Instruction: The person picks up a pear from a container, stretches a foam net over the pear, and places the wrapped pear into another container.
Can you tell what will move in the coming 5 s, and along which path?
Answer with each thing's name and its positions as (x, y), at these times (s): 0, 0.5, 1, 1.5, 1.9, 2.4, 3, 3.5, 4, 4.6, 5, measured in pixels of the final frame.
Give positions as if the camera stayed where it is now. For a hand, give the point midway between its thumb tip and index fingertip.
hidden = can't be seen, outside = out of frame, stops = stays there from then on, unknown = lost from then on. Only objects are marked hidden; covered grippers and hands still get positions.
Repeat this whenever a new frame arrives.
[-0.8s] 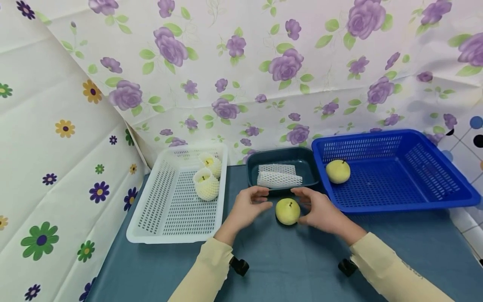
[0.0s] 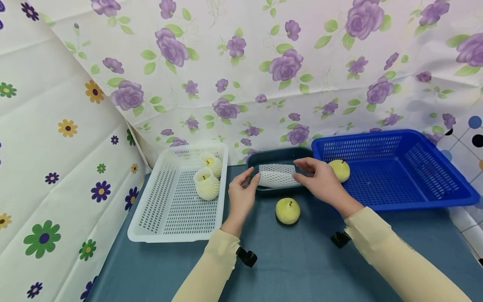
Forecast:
white foam net sleeve: (279, 180) (279, 180) (278, 179) (278, 179) (278, 180) (278, 179) (275, 175) (275, 174) (273, 175) (274, 165) (275, 169)
left hand: (253, 170) (251, 174) (249, 178) (250, 180) (250, 181) (249, 181) (250, 181) (250, 180) (252, 175) (261, 169) (269, 171)
right hand: (289, 168) (279, 165) (280, 171) (281, 177) (282, 178) (283, 177) (282, 173) (283, 172) (285, 174) (285, 169) (281, 173)

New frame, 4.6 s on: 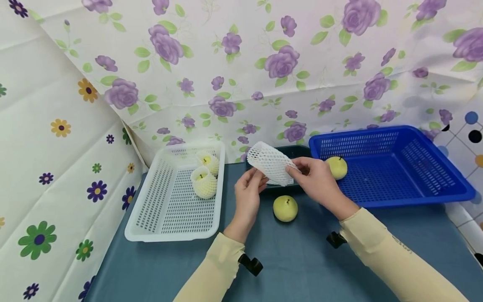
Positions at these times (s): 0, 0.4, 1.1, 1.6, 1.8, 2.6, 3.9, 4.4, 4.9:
white foam net sleeve: (271, 164) (272, 167) (270, 164) (273, 163) (280, 163) (274, 171) (275, 187) (280, 181) (277, 177)
left hand: (258, 167) (266, 169) (262, 169) (268, 171) (274, 175) (270, 171) (274, 175) (271, 178) (272, 181)
right hand: (282, 167) (278, 171) (281, 167) (279, 170) (280, 170) (278, 167) (278, 176) (282, 174) (286, 173)

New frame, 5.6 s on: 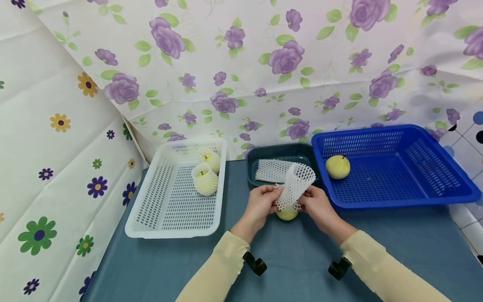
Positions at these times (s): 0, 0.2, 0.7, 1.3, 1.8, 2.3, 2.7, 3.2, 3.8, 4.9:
white foam net sleeve: (294, 186) (293, 188) (291, 190) (290, 193) (289, 194) (288, 192) (288, 193) (288, 193) (288, 196) (286, 198)
left hand: (277, 187) (277, 189) (275, 190) (273, 191) (272, 193) (270, 191) (273, 193) (279, 198) (280, 202) (272, 198)
right hand: (290, 189) (291, 191) (291, 193) (295, 196) (298, 195) (292, 197) (287, 198) (284, 202) (283, 206) (293, 199)

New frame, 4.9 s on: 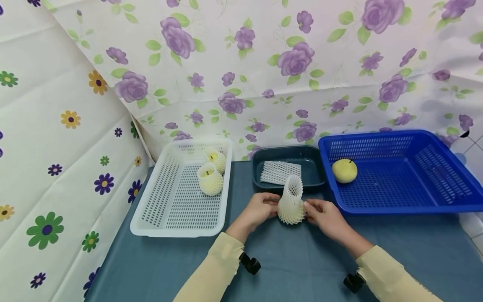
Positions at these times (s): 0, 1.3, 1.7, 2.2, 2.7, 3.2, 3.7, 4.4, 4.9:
yellow-green pear: (291, 211) (291, 211) (291, 211) (291, 211) (292, 210) (292, 209) (292, 209) (289, 207) (286, 193)
white foam net sleeve: (291, 200) (293, 204) (293, 204) (293, 203) (292, 202) (292, 202) (292, 202) (289, 200) (286, 184)
left hand: (277, 201) (274, 204) (274, 205) (281, 202) (286, 205) (286, 206) (285, 207) (281, 205) (275, 189)
right hand: (298, 202) (303, 207) (302, 205) (293, 205) (289, 205) (288, 207) (288, 208) (286, 205) (291, 183)

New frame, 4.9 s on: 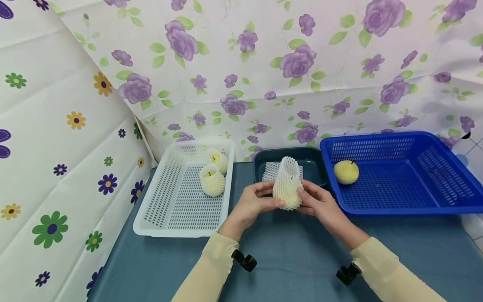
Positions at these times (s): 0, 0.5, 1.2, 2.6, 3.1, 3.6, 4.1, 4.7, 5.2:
yellow-green pear: (288, 194) (289, 190) (287, 186) (286, 180) (286, 175) (286, 175) (285, 175) (289, 175) (290, 171)
white foam net sleeve: (288, 185) (289, 181) (288, 178) (286, 171) (284, 167) (286, 168) (284, 168) (290, 167) (290, 166)
left hand: (277, 190) (271, 181) (270, 182) (272, 174) (278, 174) (278, 174) (276, 176) (269, 169) (272, 172)
right hand: (293, 184) (297, 181) (297, 180) (297, 173) (295, 171) (297, 172) (300, 165) (290, 173) (289, 171)

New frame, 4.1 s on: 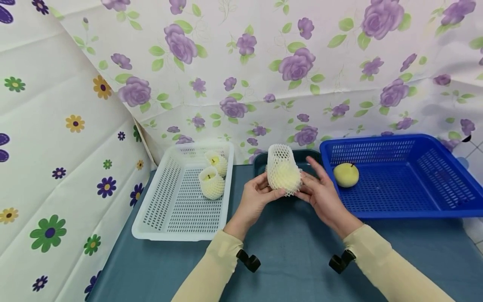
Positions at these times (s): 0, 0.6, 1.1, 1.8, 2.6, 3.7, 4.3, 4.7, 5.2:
yellow-green pear: (285, 178) (288, 177) (289, 173) (282, 170) (285, 173) (251, 180) (222, 177) (210, 184) (202, 193)
white foam net sleeve: (283, 170) (290, 170) (289, 168) (282, 164) (283, 166) (246, 175) (217, 171) (204, 179) (196, 188)
left hand: (276, 179) (268, 172) (271, 175) (271, 168) (273, 169) (252, 175) (224, 172) (211, 178) (202, 187)
right hand: (299, 167) (289, 175) (288, 174) (286, 174) (289, 177) (261, 184) (243, 193) (231, 203) (227, 204)

